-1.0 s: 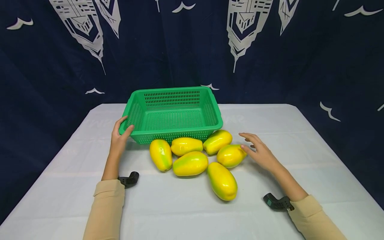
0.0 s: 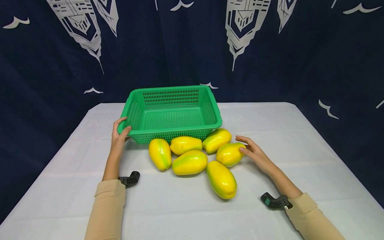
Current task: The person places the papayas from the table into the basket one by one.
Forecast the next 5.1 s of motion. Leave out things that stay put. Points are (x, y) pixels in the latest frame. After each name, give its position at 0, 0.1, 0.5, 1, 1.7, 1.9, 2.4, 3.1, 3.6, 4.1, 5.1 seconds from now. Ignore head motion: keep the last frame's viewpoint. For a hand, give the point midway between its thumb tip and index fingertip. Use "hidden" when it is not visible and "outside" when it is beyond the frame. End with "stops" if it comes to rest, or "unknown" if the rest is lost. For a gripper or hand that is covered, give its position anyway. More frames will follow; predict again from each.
yellow papaya: (231, 154) (231, 154) (231, 154) (232, 154) (233, 155) (233, 155) (232, 155) (234, 151) (234, 146) (232, 139) (231, 131)
right hand: (242, 142) (242, 143) (240, 146) (240, 150) (242, 153) (243, 155) (244, 152) (245, 147) (246, 143) (245, 138) (245, 132)

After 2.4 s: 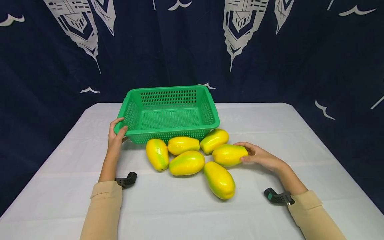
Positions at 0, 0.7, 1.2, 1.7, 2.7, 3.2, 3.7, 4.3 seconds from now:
yellow papaya: (230, 155) (231, 151) (231, 146) (229, 140) (229, 132) (228, 130) stops
right hand: (241, 152) (243, 147) (243, 143) (242, 138) (242, 132) stops

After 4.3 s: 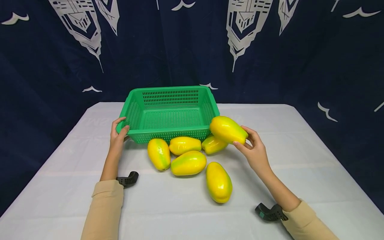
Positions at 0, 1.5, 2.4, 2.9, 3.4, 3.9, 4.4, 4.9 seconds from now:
yellow papaya: (228, 130) (222, 119) (218, 114) (214, 112) (211, 111) (208, 110) (207, 112) (207, 113)
yellow papaya with green streak: (219, 182) (219, 182) (219, 182) (219, 182) (216, 182) (211, 181) (208, 181) (206, 181)
right hand: (242, 134) (234, 124) (229, 119) (226, 117) (224, 116) (220, 115) (219, 114) (217, 114)

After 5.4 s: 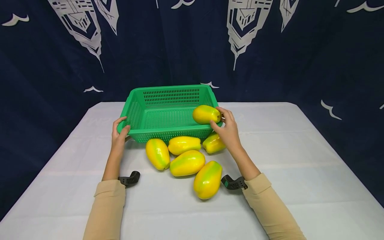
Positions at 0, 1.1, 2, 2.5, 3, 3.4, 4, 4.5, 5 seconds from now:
yellow papaya: (207, 115) (192, 120) stops
right hand: (218, 114) (214, 117) (216, 116) (216, 116) (218, 117) (220, 117) (227, 118) (228, 122) (228, 127)

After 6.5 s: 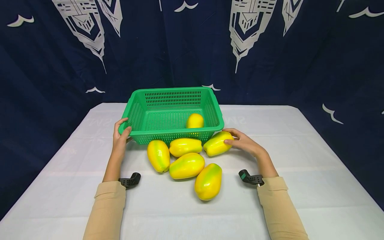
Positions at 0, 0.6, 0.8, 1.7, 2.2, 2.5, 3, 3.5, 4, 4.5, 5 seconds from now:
yellow papaya: (218, 144) (218, 145) (219, 145) (222, 143) (224, 141) (225, 140) (227, 139) (228, 137) (227, 133) (226, 127) (227, 120)
right hand: (228, 136) (228, 138) (228, 138) (232, 136) (234, 135) (235, 133) (237, 132) (238, 129) (239, 126) (239, 122) (240, 115)

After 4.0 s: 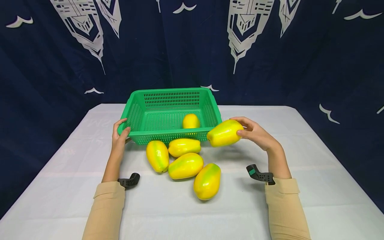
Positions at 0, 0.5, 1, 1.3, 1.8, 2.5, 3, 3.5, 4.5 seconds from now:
yellow papaya: (225, 133) (224, 127) (225, 120) (224, 115) (220, 112) (212, 114) (208, 116) (208, 116) (200, 123)
right hand: (237, 126) (237, 122) (238, 115) (237, 111) (232, 109) (221, 114) (215, 117) (215, 117) (213, 120)

